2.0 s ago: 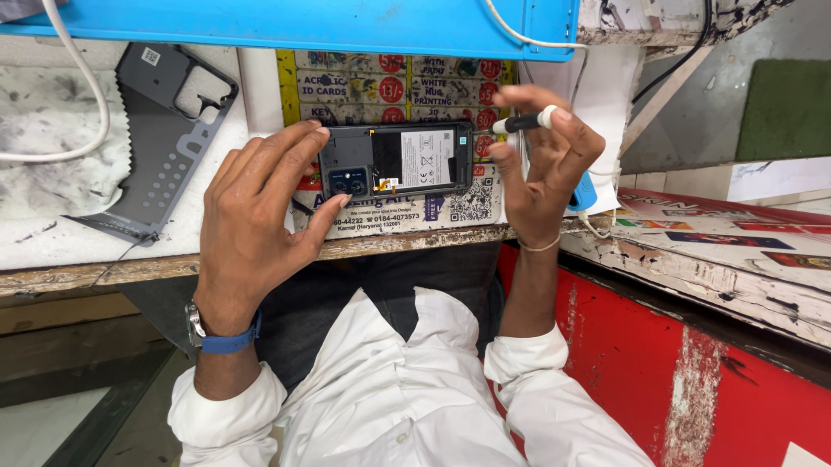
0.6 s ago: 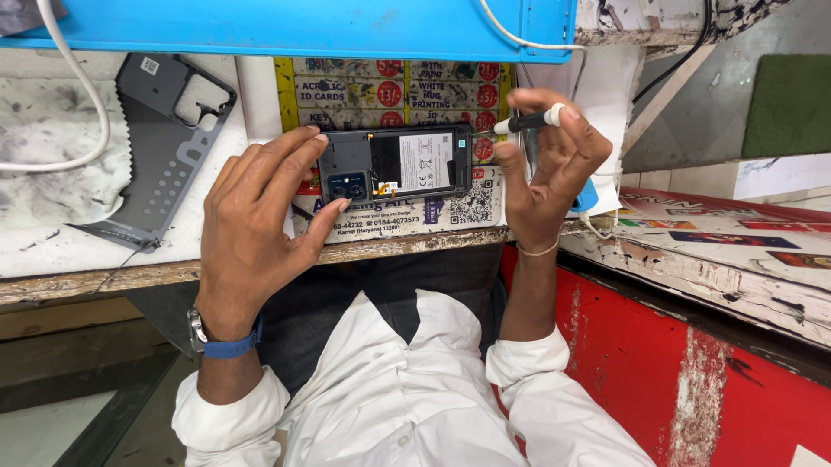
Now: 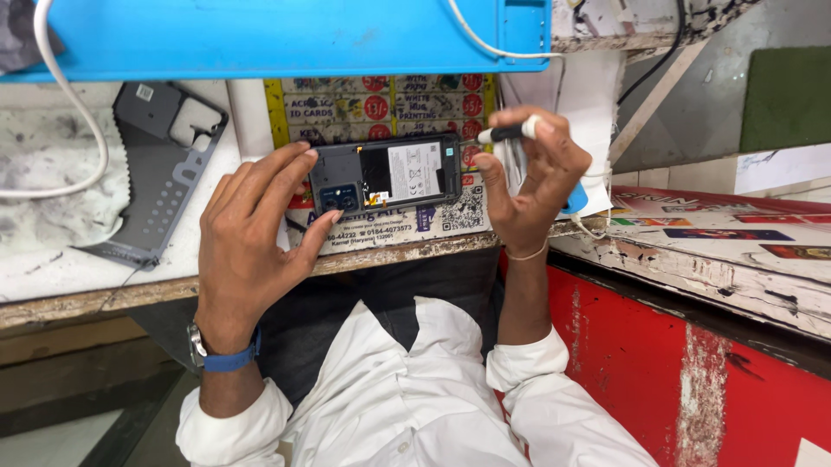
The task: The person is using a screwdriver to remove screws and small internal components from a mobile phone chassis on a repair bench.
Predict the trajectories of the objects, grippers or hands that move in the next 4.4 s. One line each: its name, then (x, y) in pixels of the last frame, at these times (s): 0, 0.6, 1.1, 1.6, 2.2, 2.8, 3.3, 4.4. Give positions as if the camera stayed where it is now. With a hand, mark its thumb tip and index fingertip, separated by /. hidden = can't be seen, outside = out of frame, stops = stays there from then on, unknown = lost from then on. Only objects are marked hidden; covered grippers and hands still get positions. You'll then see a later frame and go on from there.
black and white precision screwdriver: (504, 132) (507, 148) (510, 134) (513, 120) (485, 131) (486, 133) (486, 129) (490, 125)
right hand: (480, 158)/(537, 132) (493, 151)/(548, 149) (484, 140)/(547, 118) (481, 134)/(545, 117) (468, 135)/(514, 125) (476, 138)/(518, 122) (463, 155)/(515, 129) (477, 149)/(518, 122)

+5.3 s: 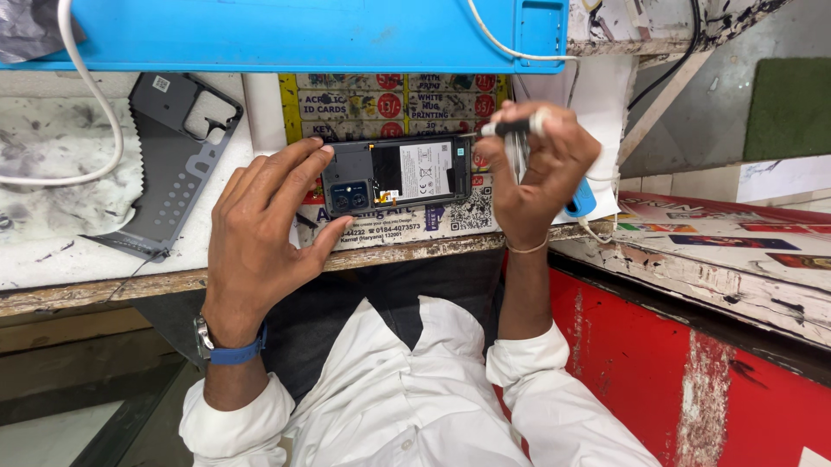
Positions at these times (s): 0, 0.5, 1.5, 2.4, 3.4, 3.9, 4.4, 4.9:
black and white precision screwdriver: (509, 127) (509, 128) (534, 127) (527, 130) (513, 140) (535, 144) (516, 149) (508, 152)
right hand: (484, 135)/(545, 116) (482, 140)/(547, 118) (507, 132)/(579, 123) (501, 137)/(564, 120) (483, 149)/(544, 129) (514, 152)/(576, 141) (500, 156)/(543, 136) (488, 165)/(540, 148)

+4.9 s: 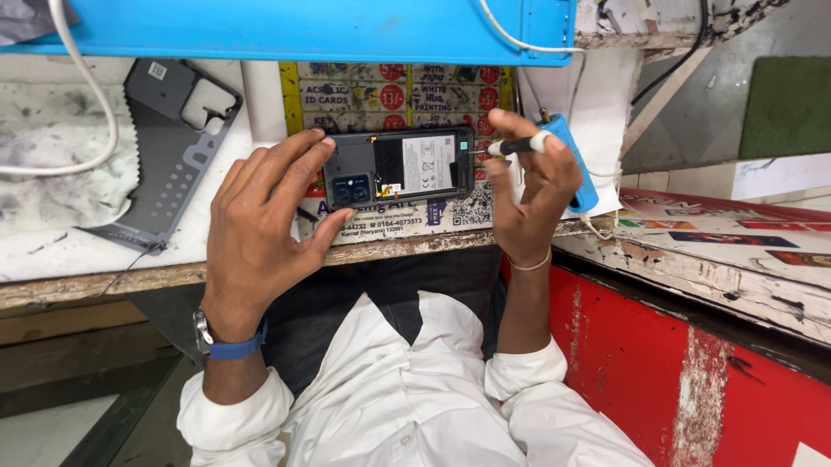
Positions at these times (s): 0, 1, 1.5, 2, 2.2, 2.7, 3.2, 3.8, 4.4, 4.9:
black and white precision screwdriver: (513, 145) (507, 152) (508, 154) (516, 151) (542, 151) (536, 160) (531, 158) (511, 168) (520, 169) (525, 171)
right hand: (491, 159)/(546, 142) (472, 177)/(540, 147) (484, 170)/(538, 158) (492, 161)/(555, 141) (503, 156)/(583, 144) (500, 167)/(574, 153) (498, 167)/(572, 153) (480, 181)/(538, 167) (496, 177)/(560, 161) (502, 171)/(569, 167)

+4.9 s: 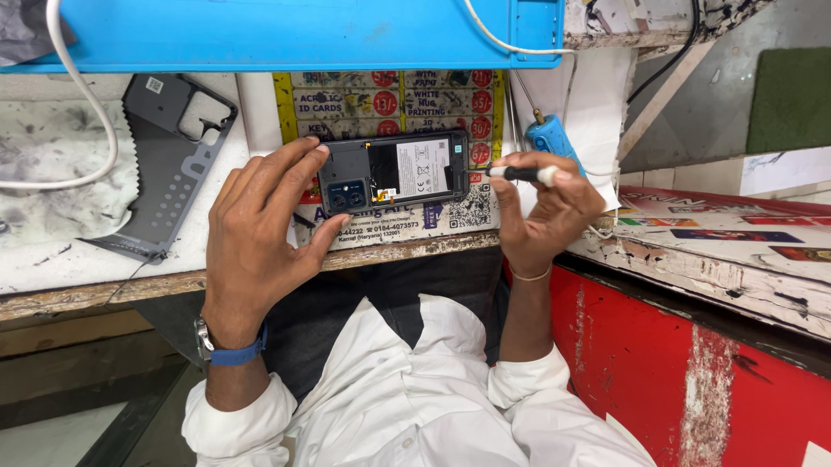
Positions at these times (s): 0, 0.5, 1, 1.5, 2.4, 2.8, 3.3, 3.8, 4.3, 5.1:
dark smartphone with exposed battery: (393, 170) (387, 172) (388, 178) (378, 177) (372, 180) (376, 180) (380, 177) (362, 181) (358, 182) (355, 181)
black and white precision screwdriver: (517, 174) (529, 168) (434, 204) (384, 209) (369, 230) (377, 231) (369, 225) (406, 162) (383, 169) (396, 163)
left hand: (344, 221)/(323, 151) (341, 224)/(321, 148) (339, 238)/(326, 148) (331, 232)/(323, 147) (300, 207)/(305, 146) (303, 201)/(309, 145) (290, 205)/(302, 146) (304, 197)/(307, 143) stops
right hand: (495, 174)/(559, 169) (496, 178)/(571, 166) (413, 209)/(465, 196) (367, 217)/(407, 203) (353, 237)/(386, 232) (363, 235)/(403, 231) (355, 226)/(394, 220) (385, 179)/(436, 157) (365, 181)/(404, 162) (373, 170)/(422, 151)

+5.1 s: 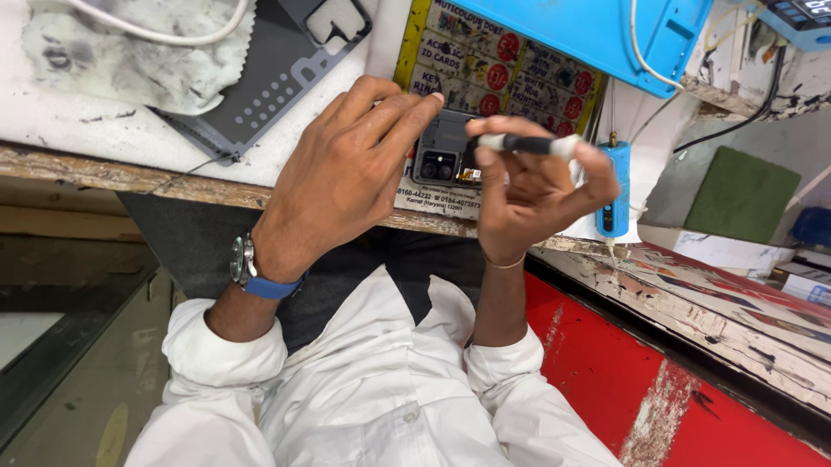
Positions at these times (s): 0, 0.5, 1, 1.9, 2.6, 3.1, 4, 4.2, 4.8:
dark smartphone with exposed battery: (462, 148) (461, 145) (456, 146) (464, 149) (479, 143) (478, 155) (487, 151) stops
black and white precision screwdriver: (521, 144) (514, 108) (487, 107) (495, 114) (494, 113) (520, 116) (534, 160) (532, 157) (512, 163)
right hand: (482, 143)/(565, 141) (477, 118)/(557, 111) (456, 117)/(528, 103) (472, 111)/(544, 105) (455, 138)/(531, 117) (501, 121)/(565, 114) (512, 167)/(578, 160) (510, 164)/(577, 157) (493, 175)/(543, 168)

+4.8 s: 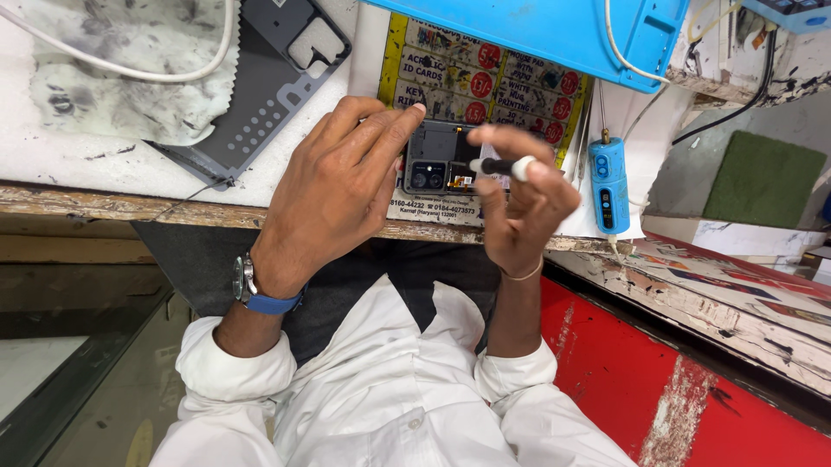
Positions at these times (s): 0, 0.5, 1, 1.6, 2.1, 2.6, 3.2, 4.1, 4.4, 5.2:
dark smartphone with exposed battery: (470, 156) (473, 157) (477, 162) (466, 165) (492, 116) (474, 126) (485, 113) (497, 128) (489, 122) (479, 127)
black and white precision screwdriver: (495, 166) (512, 169) (584, 158) hidden hidden (578, 170) (578, 170) (578, 170) hidden hidden
left hand: (394, 161)/(413, 107) (395, 161)/(415, 104) (409, 182)/(420, 110) (408, 206)/(436, 125) (402, 180)/(412, 82) (391, 157)/(407, 108) (377, 147)/(402, 101) (405, 153)/(418, 84) (410, 140)/(420, 71) (391, 133)/(426, 106)
right hand: (481, 178)/(526, 168) (495, 175)/(548, 168) (565, 173)/(608, 132) (469, 190)/(490, 131) (504, 131)/(521, 122) (485, 156)/(488, 158) (514, 142)/(524, 144) (512, 142)/(526, 124) (532, 149)/(542, 127) (543, 155)/(533, 135)

